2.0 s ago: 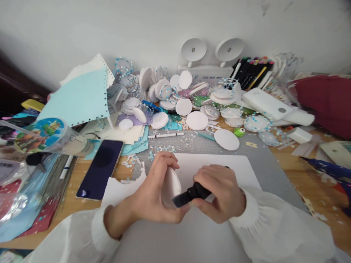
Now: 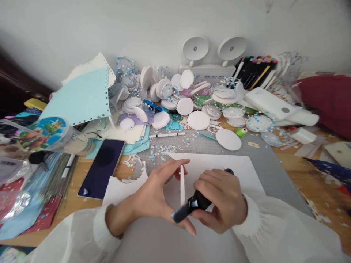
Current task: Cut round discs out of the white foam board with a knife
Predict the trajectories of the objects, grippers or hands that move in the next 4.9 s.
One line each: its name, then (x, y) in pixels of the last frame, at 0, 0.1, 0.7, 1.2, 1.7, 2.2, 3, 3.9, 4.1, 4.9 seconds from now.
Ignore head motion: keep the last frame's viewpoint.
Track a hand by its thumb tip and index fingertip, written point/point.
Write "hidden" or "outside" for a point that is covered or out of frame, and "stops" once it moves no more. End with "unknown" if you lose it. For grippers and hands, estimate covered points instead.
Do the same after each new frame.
white foam disc: (182, 186) (182, 186) (183, 187) (182, 182) (175, 182) (174, 182) (174, 184) (173, 189) (174, 187) (176, 183)
black utility knife: (202, 198) (201, 198) (201, 196) (209, 175) (202, 187) (202, 188) (200, 188) (210, 175) (205, 192) (206, 183)
left hand: (195, 242)/(193, 162) (196, 242)/(192, 162) (197, 249)/(194, 167) (194, 214)/(187, 153) (195, 210)/(183, 162) (175, 198)/(180, 165) (173, 198)/(179, 172) (186, 206)/(180, 174) (182, 201)/(182, 172) (183, 197)/(186, 163)
right hand: (192, 212)/(198, 198) (192, 212)/(197, 198) (192, 210)/(196, 194) (201, 179)/(203, 175) (192, 195)/(199, 188) (192, 198)/(198, 189) (189, 196)/(197, 190) (199, 179)/(203, 176) (194, 199)/(200, 190) (191, 192)/(198, 178)

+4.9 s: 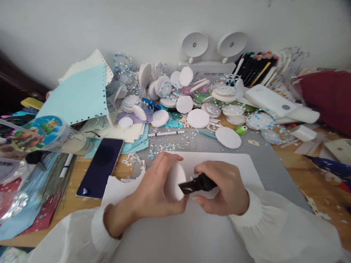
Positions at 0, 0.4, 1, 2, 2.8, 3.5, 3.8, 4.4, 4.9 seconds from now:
white foam disc: (175, 182) (175, 183) (175, 186) (173, 184) (175, 187) (175, 186) (174, 187) (175, 192) (168, 180)
black utility knife: (206, 182) (200, 189) (200, 191) (205, 185) (201, 189) (201, 190) (201, 189) (206, 176) (214, 156)
left hand: (183, 196)/(185, 162) (176, 199)/(179, 169) (175, 201)/(180, 175) (184, 200)/(181, 169) (178, 199)/(174, 174) (179, 200)/(175, 174) (178, 201)/(174, 176) (178, 206)/(177, 180) (178, 192)/(171, 173)
right hand: (191, 191)/(197, 176) (187, 202)/(198, 191) (187, 200)/(201, 192) (192, 193)/(203, 187) (187, 199)/(201, 192) (186, 201)/(202, 193) (187, 201)/(202, 192) (192, 182)/(204, 180) (195, 154)/(201, 152)

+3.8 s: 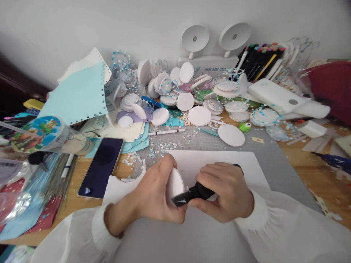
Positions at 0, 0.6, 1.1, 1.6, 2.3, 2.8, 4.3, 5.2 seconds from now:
white foam disc: (175, 187) (176, 192) (169, 180) (172, 187) (174, 178) (176, 174) (177, 167) (186, 171)
white foam disc: (231, 135) (231, 135) (231, 135) (231, 135) (230, 132) (213, 151) (195, 180) (191, 176)
black utility knife: (203, 190) (207, 176) (216, 155) (219, 146) stops
left hand: (179, 201)/(175, 176) (179, 207)/(177, 180) (179, 193)/(171, 172) (184, 201)/(175, 177) (177, 165)/(175, 155) (166, 153)/(174, 152) (180, 171)/(185, 161) (180, 166)/(186, 157)
right hand: (188, 202)/(204, 192) (193, 182)/(206, 180) (196, 153)/(203, 151) (188, 183)/(184, 187) (227, 137)/(232, 135) (224, 159)/(217, 162) (222, 175)/(215, 170) (214, 167)/(208, 159)

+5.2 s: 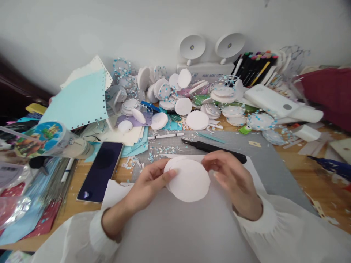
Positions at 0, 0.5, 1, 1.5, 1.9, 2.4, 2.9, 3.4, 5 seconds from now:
white foam disc: (183, 175) (179, 193) (181, 198) (181, 200) (187, 187) (186, 188) (184, 184) (180, 184) (198, 168)
white foam disc: (188, 180) (187, 196) (187, 202) (187, 203) (190, 193) (187, 194) (185, 191) (186, 186) (164, 195)
blue hot glue gun: (341, 169) (341, 169) (341, 169) (341, 169) (341, 169) (341, 169) (341, 169) (341, 169) outside
left hand: (177, 171)/(184, 161) (177, 244)/(190, 164) outside/(190, 170) outside/(187, 170) (170, 234)/(186, 162) (181, 199)/(189, 185) (177, 189)/(179, 185) (180, 243)/(180, 155) (177, 194)/(182, 181)
right hand: (211, 172)/(204, 163) (196, 179)/(193, 179) (194, 180)/(193, 182) (195, 182)/(188, 186) (199, 192)/(196, 192) (200, 203)/(194, 194) (196, 206)/(207, 213) (199, 185)/(205, 211) (340, 188)/outside

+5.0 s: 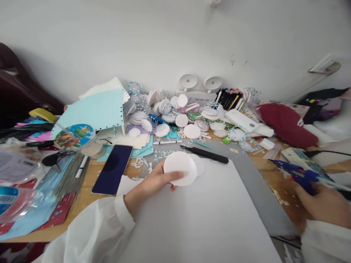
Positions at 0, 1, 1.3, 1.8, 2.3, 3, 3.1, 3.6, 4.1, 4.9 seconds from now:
white foam disc: (180, 169) (174, 164) (180, 166) (182, 162) (187, 164) (187, 165) (186, 165) (186, 165) stops
blue hot glue gun: (299, 174) (284, 166) (237, 155) (213, 150) (216, 151) (217, 153) (217, 153) (217, 155) stops
left hand: (185, 174)/(187, 168) (167, 152)/(187, 155) (176, 164)/(184, 152) (177, 160)/(181, 147) (184, 166)/(186, 149) (185, 169)/(188, 152) (185, 169)/(187, 151) (183, 168)/(186, 152) (182, 168)/(184, 152) (180, 163)/(184, 151)
right hand: (291, 181)/(311, 192) (257, 175)/(272, 178) (223, 162)/(234, 172) (208, 162)/(214, 172) (209, 162)/(215, 173) (208, 164)/(211, 162) (207, 163)/(212, 164) (205, 166)/(212, 168) stops

